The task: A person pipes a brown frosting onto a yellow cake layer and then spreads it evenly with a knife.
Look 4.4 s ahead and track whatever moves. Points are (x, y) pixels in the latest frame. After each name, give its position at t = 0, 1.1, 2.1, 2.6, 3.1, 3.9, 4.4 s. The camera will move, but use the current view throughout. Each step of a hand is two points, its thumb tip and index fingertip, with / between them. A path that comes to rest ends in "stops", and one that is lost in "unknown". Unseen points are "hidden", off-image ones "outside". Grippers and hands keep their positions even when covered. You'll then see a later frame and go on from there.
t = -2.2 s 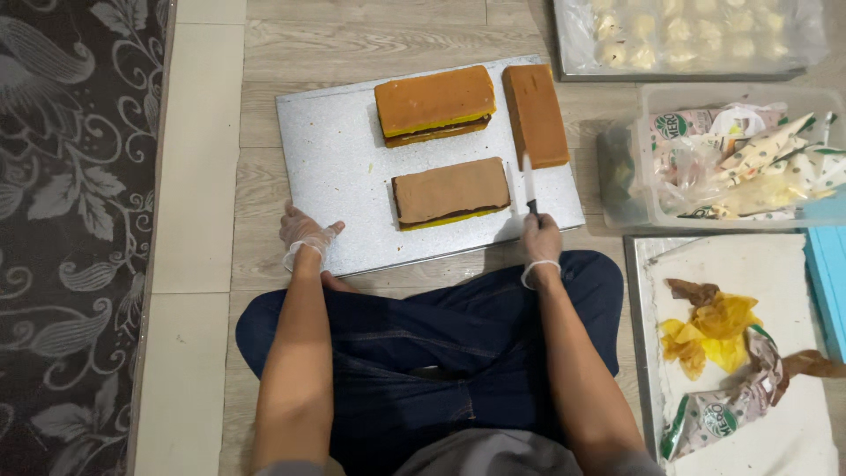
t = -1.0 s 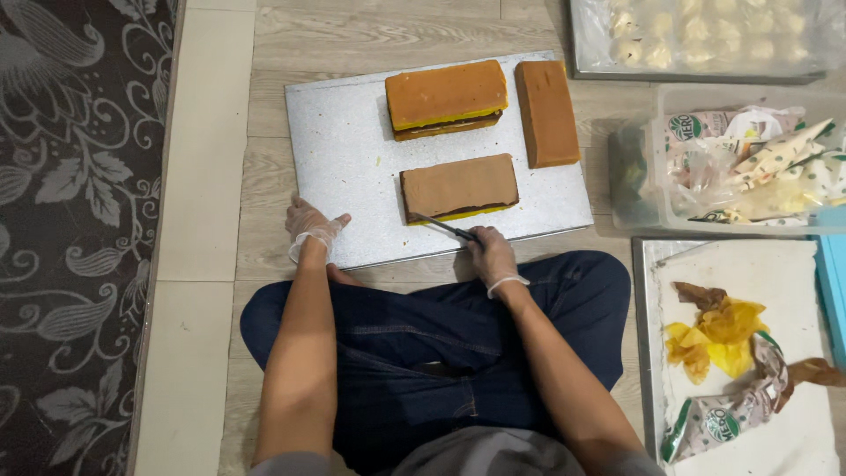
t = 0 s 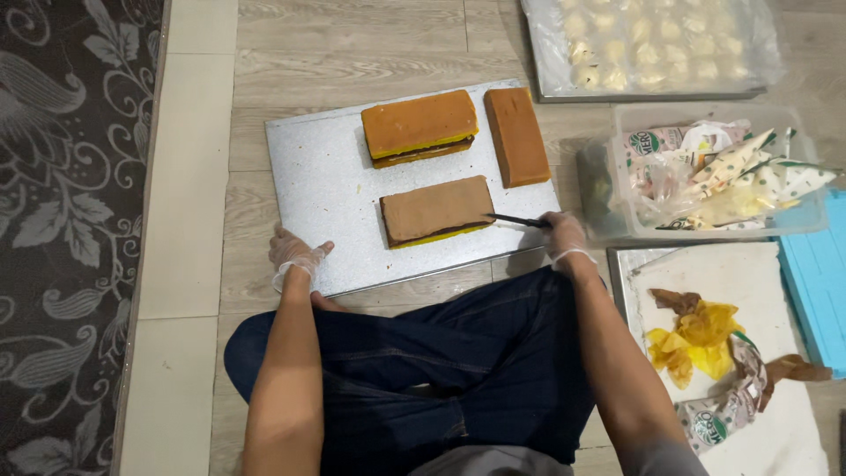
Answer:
black-handled knife: (518, 219) (504, 214) (505, 204) (521, 234) (522, 224) (412, 235) (395, 233)
right hand: (538, 231)/(531, 224) (510, 236)/(513, 239) (519, 217)/(520, 217) (538, 239)/(535, 232) (535, 236)/(534, 227) (416, 265)/(417, 232) (393, 262)/(398, 233)

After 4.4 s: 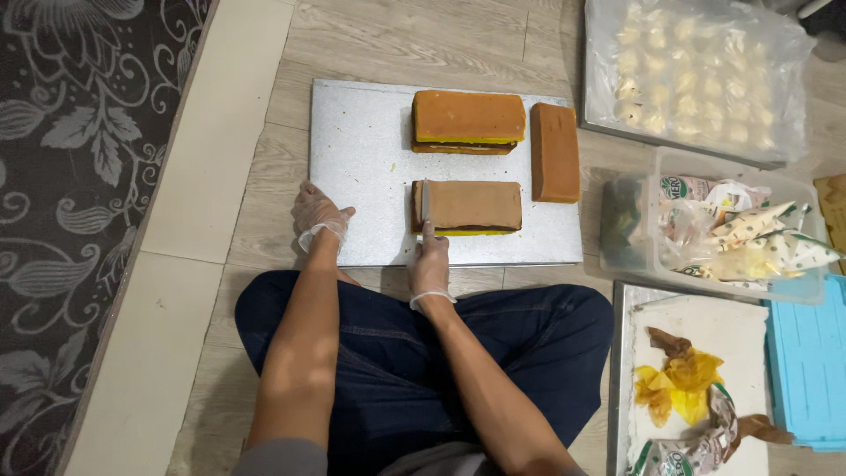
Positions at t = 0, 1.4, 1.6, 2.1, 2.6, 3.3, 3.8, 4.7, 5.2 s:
black-handled knife: (427, 218) (431, 239) (411, 241) (464, 232) (416, 245) (459, 225) (481, 226) (513, 229) (537, 224)
left hand: (356, 213)/(303, 185) (354, 211)/(304, 183) (355, 212)/(305, 183) (354, 211)/(305, 185) (356, 211)/(308, 185) (356, 213)/(308, 185) (356, 214)/(309, 185) (357, 212)/(308, 185) (386, 250)/(339, 208)
right hand: (419, 246)/(429, 219) (429, 271)/(436, 250) (416, 275)/(421, 253) (463, 268)/(472, 245) (427, 278)/(430, 253) (456, 263)/(464, 243) (477, 259)/(486, 241) (506, 260)/(518, 244) (530, 248)/(538, 240)

